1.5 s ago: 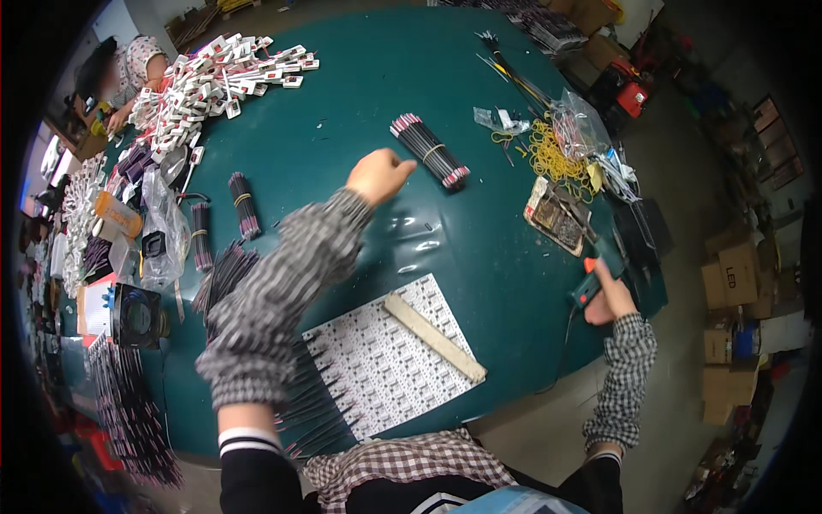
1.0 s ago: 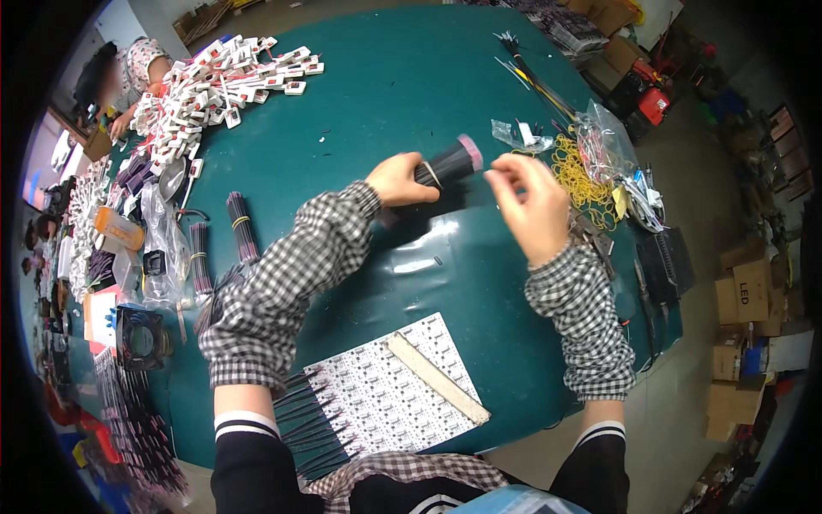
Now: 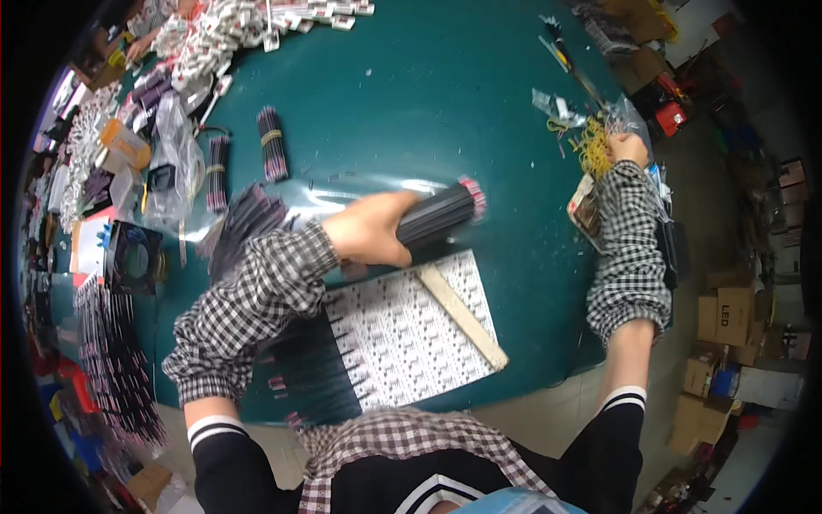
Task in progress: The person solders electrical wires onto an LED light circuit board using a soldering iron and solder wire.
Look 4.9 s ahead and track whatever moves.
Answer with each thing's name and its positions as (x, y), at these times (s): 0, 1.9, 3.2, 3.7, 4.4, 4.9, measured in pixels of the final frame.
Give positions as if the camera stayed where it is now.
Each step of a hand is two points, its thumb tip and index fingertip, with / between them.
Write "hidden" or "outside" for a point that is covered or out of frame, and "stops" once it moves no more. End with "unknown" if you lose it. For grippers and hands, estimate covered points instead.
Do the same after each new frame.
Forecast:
bundle of black wires with red tips: (421, 222) (389, 230) stops
single black wire with red tips: hidden (393, 209) (320, 413) (321, 415) stops
left hand: (408, 242)/(418, 204) (385, 222)/(392, 197) (384, 400)/(380, 396) stops

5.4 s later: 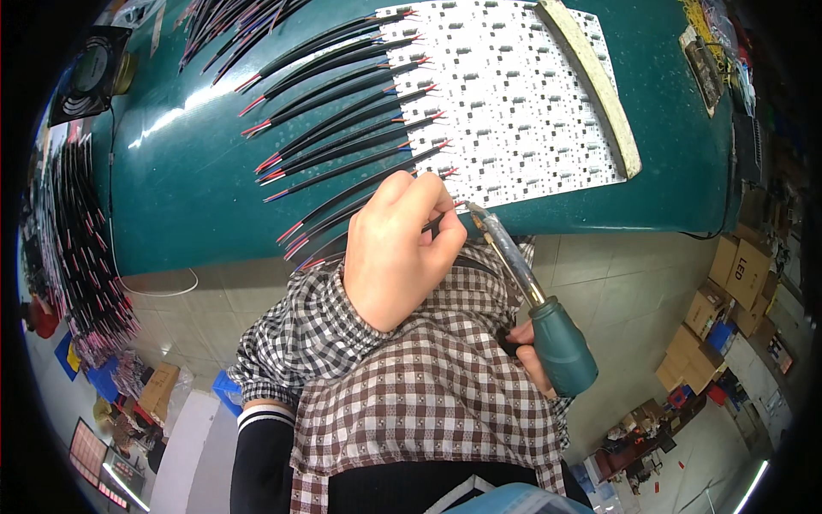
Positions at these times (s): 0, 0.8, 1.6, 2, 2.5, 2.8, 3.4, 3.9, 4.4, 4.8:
green soldering gun: (546, 317) (551, 320) (563, 324) (612, 295) (671, 233) (676, 236) (666, 245) (614, 251) (588, 249) (583, 250)
single black wire with red tips: (330, 245) (334, 252) (338, 253) (349, 253) hidden hidden hidden hidden hidden hidden
handful of black wires with blue and red tips: hidden hidden hidden outside outside hidden (365, 20) (416, 72) (419, 81) (424, 81)
left hand: (445, 217)/(438, 211) (446, 219)/(446, 216) (450, 221)/(447, 216) (457, 233)/(446, 214) outside unknown
right hand: (500, 352)/(529, 308) (507, 357)/(538, 302) (512, 363)/(535, 318) (591, 342)/(589, 279) (655, 284)/(633, 240) (663, 274)/(651, 222) (647, 292)/(636, 231) (561, 300)/(583, 246) (538, 297)/(569, 236) (533, 301)/(565, 243)

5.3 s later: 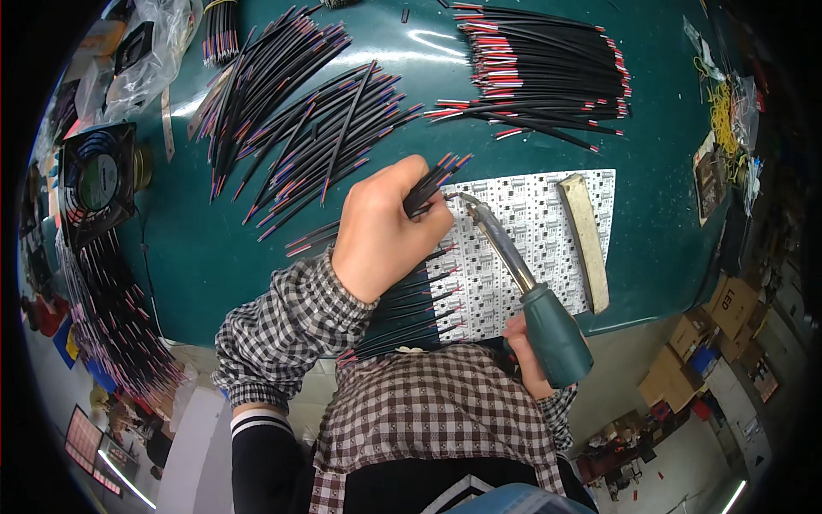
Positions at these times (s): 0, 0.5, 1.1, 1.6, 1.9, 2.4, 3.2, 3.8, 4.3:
green soldering gun: (538, 306) (547, 311) (539, 306) (533, 306) (544, 312) (562, 313) (538, 323) stops
handful of black wires with blue and red tips: (429, 185) (433, 187) (439, 197) (441, 194) (443, 196) (412, 226) (438, 213) stops
left hand: (434, 208)/(422, 198) (436, 209)/(425, 200) (442, 212)/(424, 204) (442, 203)/(424, 208) (443, 207)/(425, 207) (420, 232)/(416, 217) (445, 229)/(428, 227) stops
right hand: (498, 343)/(518, 309) (501, 345)/(529, 302) (499, 339)/(527, 297) (495, 342)/(523, 302) (499, 346)/(532, 300) (521, 343)/(543, 302) (500, 356)/(531, 312) stops

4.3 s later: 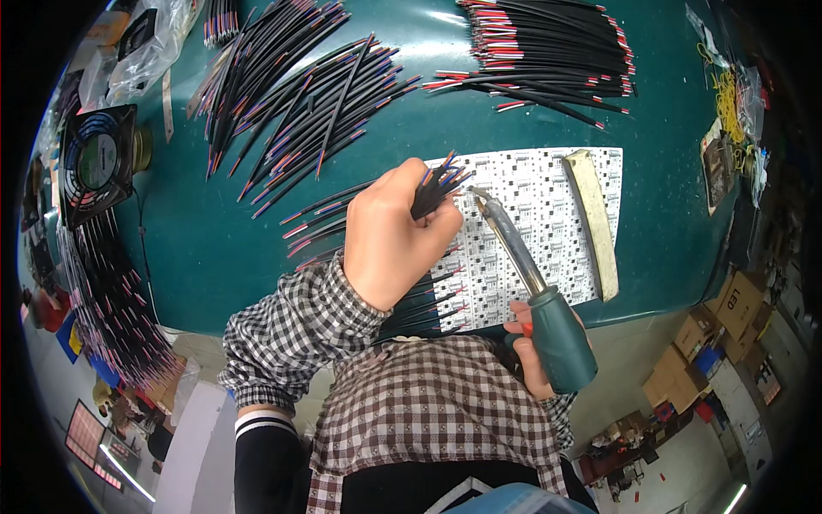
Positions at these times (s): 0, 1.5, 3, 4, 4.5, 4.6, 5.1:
green soldering gun: (546, 308) (569, 315) (535, 320) (539, 316) (546, 324) (553, 327) (567, 324)
handful of black wires with blue and red tips: (434, 188) (375, 173) (438, 208) (444, 210) (444, 209) (442, 208) (443, 229)
left hand: (442, 202)/(425, 200) (396, 193)/(401, 177) (444, 222)/(430, 220) (452, 219)/(434, 220) (450, 219)/(434, 220) (449, 218)/(434, 217) (446, 248)/(446, 233)
right hand: (500, 344)/(532, 294) (524, 347)/(546, 305) (496, 352)/(527, 310) (496, 350)/(531, 304) (501, 354)/(531, 312) (505, 355)/(530, 313) (523, 357)/(553, 313)

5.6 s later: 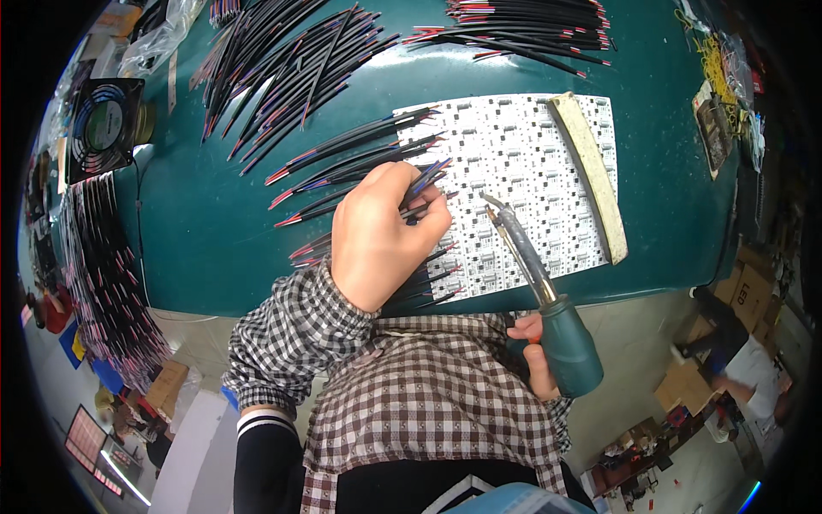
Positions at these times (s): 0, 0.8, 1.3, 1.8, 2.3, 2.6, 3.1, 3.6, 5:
green soldering gun: (555, 316) (537, 314) (549, 318) (542, 314) (535, 315) (538, 315) (548, 322) (566, 318) (586, 260)
handful of black wires with blue and red tips: (421, 184) (428, 189) (428, 190) (438, 200) (440, 205) (441, 205) (442, 205) (359, 235) (420, 217)
left hand: (434, 202)/(417, 197) (436, 205)/(422, 204) (439, 207)/(422, 205) (444, 206)/(422, 209) (448, 213)/(426, 211) unknown
right hand: (511, 353)/(541, 302) (496, 349)/(528, 302) (500, 353)/(529, 305) (496, 348)/(530, 299) (490, 349)/(523, 305) (493, 348)/(524, 307) (497, 351)/(518, 318) (521, 351)/(545, 307) (542, 306)/(557, 207)

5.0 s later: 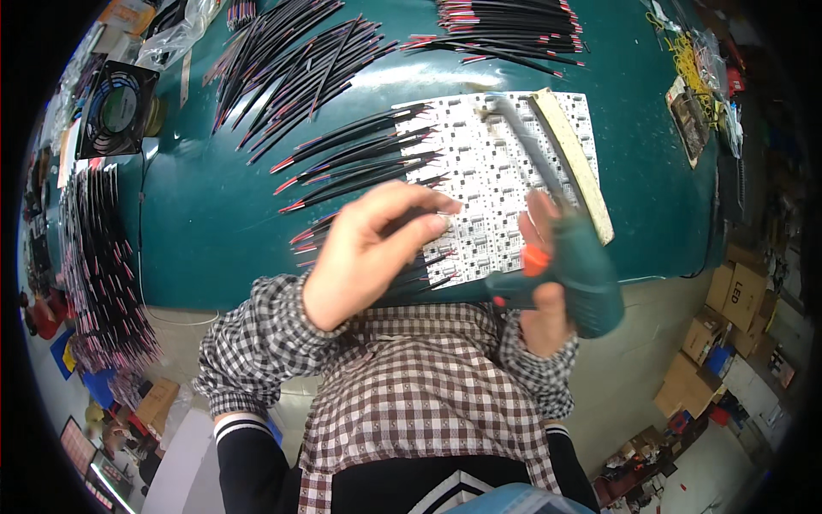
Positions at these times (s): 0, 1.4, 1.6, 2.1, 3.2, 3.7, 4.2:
green soldering gun: (572, 251) (531, 320) (531, 321) (537, 321) stops
handful of black wires with blue and red tips: (408, 218) (424, 213) (423, 212) (426, 214) (430, 214) (425, 210) (426, 207)
left hand: (442, 228)/(445, 211) (430, 222)/(418, 216) stops
right hand: (531, 295)/(540, 205) (490, 358)/(515, 314) (484, 361)/(511, 317) (491, 360)/(516, 314) stops

